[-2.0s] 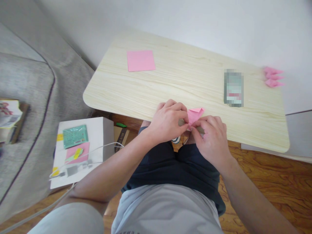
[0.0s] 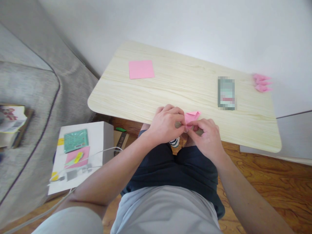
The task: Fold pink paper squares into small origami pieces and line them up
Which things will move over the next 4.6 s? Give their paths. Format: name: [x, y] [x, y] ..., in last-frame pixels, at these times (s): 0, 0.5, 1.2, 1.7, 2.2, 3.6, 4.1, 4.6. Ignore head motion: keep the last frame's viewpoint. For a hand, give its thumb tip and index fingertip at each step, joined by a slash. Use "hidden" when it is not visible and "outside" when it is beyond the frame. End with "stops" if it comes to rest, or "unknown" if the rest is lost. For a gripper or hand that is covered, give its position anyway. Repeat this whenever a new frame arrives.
left hand: [184, 126]/[184, 127] [185, 126]/[184, 127] [183, 125]/[183, 123] [182, 124]/[181, 124] [180, 120]/[180, 121] [180, 125]/[188, 118] [184, 119]/[185, 121] [188, 132]/[191, 133]
right hand: [187, 129]/[188, 127] [204, 118]/[200, 116] [201, 124]/[198, 123] [198, 123]/[197, 123] [198, 122]/[199, 121] [198, 124]/[198, 123] [204, 123]/[202, 117] [197, 128]/[192, 126]

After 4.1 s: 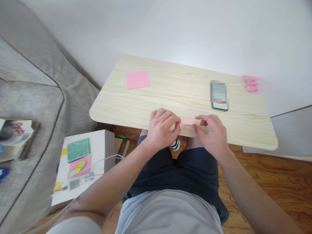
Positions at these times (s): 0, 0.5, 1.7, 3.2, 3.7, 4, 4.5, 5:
left hand: [178, 123]/[180, 124] [183, 134]/[186, 135] [182, 134]/[183, 122] [184, 132]/[187, 129] [184, 136]/[185, 133] [185, 135]/[186, 134] [186, 131]/[185, 133] [186, 131]/[185, 133]
right hand: [197, 125]/[195, 120] [192, 131]/[186, 129] [186, 142]/[187, 128] [192, 137]/[190, 131] [193, 137]/[191, 134] [193, 136]/[191, 134] stops

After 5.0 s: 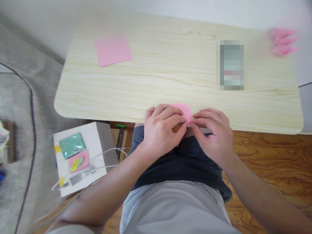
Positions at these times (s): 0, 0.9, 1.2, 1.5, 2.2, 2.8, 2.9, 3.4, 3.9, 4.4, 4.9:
left hand: [186, 122]/[185, 124] [181, 121]/[185, 121] [181, 123]/[186, 123] [179, 127]/[184, 115] [174, 116]/[178, 116] [175, 118]/[177, 117] [175, 118]/[177, 117] [175, 120]/[177, 117] stops
right hand: [194, 125]/[192, 124] [198, 126]/[192, 122] [194, 124]/[192, 122] [195, 114]/[191, 114] [188, 128]/[182, 127] [182, 126]/[179, 125] [181, 125]/[179, 123] [182, 122]/[183, 123] stops

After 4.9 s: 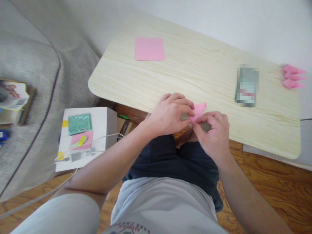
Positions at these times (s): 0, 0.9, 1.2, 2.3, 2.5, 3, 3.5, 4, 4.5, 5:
partly folded pink paper: [198, 111] [199, 111] [199, 111] [199, 121] [200, 122] [208, 112] [225, 73] [234, 35] [227, 42] [227, 44]
left hand: [191, 120]/[194, 118] [190, 115]/[193, 117] [190, 116]/[194, 117] [187, 126]/[191, 125] [189, 123]/[192, 122] [204, 104]/[204, 103] [216, 67]/[212, 68] [228, 41]/[223, 36] [221, 45]/[217, 44] [220, 41]/[212, 45]
right hand: [196, 123]/[197, 124] [195, 123]/[196, 121] [193, 124]/[196, 121] [206, 135]/[207, 123] [208, 133]/[207, 125] [213, 127]/[211, 121] [232, 85]/[238, 73] [245, 45]/[240, 41] [233, 54]/[229, 52] [240, 49]/[234, 55]

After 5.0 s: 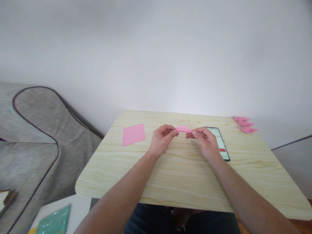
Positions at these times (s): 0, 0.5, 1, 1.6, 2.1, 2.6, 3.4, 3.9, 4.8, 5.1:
partly folded pink paper: [184, 129] [183, 132] [183, 132] [183, 133] [181, 137] [181, 138] [181, 135] [183, 131] [186, 135] [187, 137]
left hand: [178, 131]/[176, 131] [181, 134]/[176, 134] [181, 135]/[175, 134] [181, 134]/[176, 134] [185, 141]/[182, 135] [186, 142]/[183, 139] [184, 139]/[181, 135] [181, 134]/[176, 139] [182, 136]/[179, 139] [184, 140]/[179, 143]
right hand: [193, 132]/[193, 133] [191, 133]/[193, 135] [189, 134]/[193, 136] [189, 135]/[193, 136] [187, 138]/[190, 135] [185, 140]/[187, 134] [188, 137]/[188, 141] [190, 135]/[189, 140] [187, 138]/[186, 145] [184, 141]/[185, 145]

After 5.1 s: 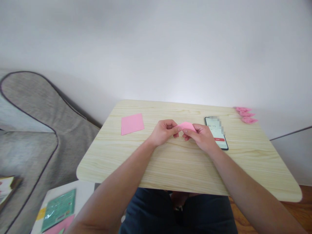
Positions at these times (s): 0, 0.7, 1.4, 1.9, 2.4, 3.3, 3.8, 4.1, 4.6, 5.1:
partly folded pink paper: [186, 126] [183, 124] [180, 123] [180, 120] [181, 122] [181, 124] [182, 129] [182, 131] [180, 124] [179, 123]
left hand: [184, 129]/[179, 132] [183, 128]/[179, 129] [176, 121]/[173, 126] [171, 117]/[171, 120] [173, 118]/[171, 123] [180, 125]/[177, 129] [182, 127]/[179, 132] [180, 125]/[177, 133] [175, 118]/[174, 127] [173, 116]/[174, 118]

